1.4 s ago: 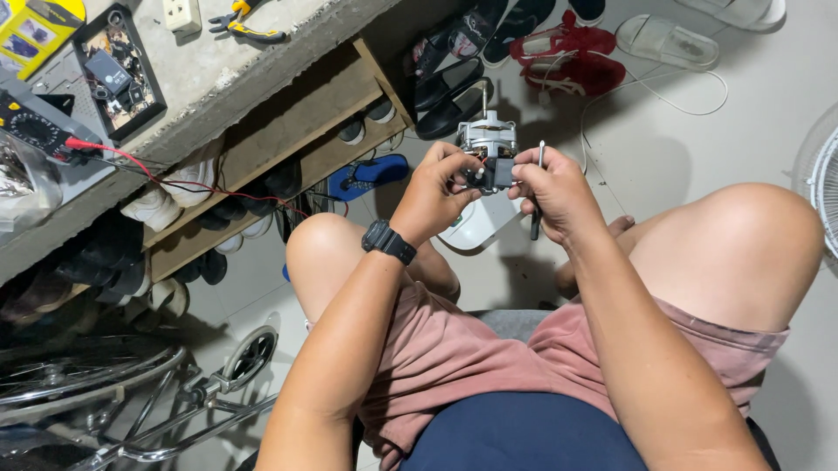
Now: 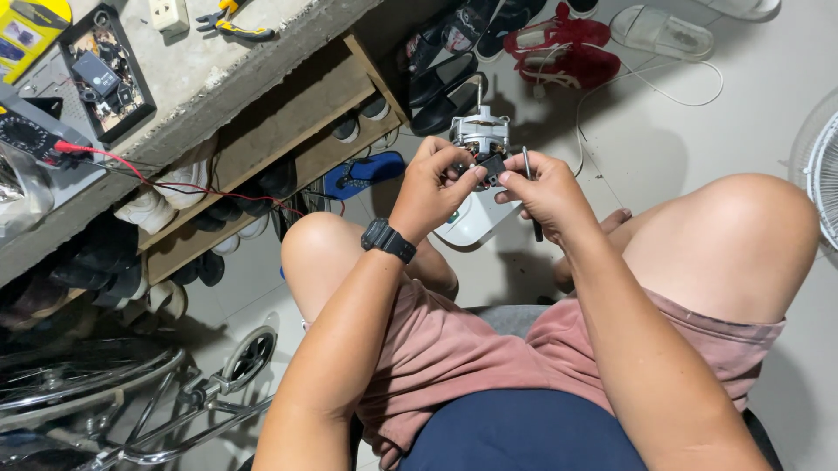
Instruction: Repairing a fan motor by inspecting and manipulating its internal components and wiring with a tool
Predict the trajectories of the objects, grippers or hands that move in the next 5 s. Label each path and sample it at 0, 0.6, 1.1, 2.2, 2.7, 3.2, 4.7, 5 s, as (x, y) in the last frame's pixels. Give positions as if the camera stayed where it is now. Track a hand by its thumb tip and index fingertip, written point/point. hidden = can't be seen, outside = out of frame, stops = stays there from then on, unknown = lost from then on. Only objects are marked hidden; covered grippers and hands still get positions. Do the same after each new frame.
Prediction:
black-handled screwdriver: (533, 196) (533, 196) (522, 212) (518, 208) (522, 207) (519, 206) stops
left hand: (478, 169)/(471, 164) (477, 174)/(475, 166) (458, 163)/(459, 164) (490, 171)/(478, 182) (487, 179)/(476, 183) (486, 175)/(477, 181) stops
right hand: (503, 178)/(502, 170) (507, 177)/(503, 164) (502, 180)/(511, 179) (496, 181)/(497, 188) (497, 180)/(498, 187) (492, 185)/(497, 191) stops

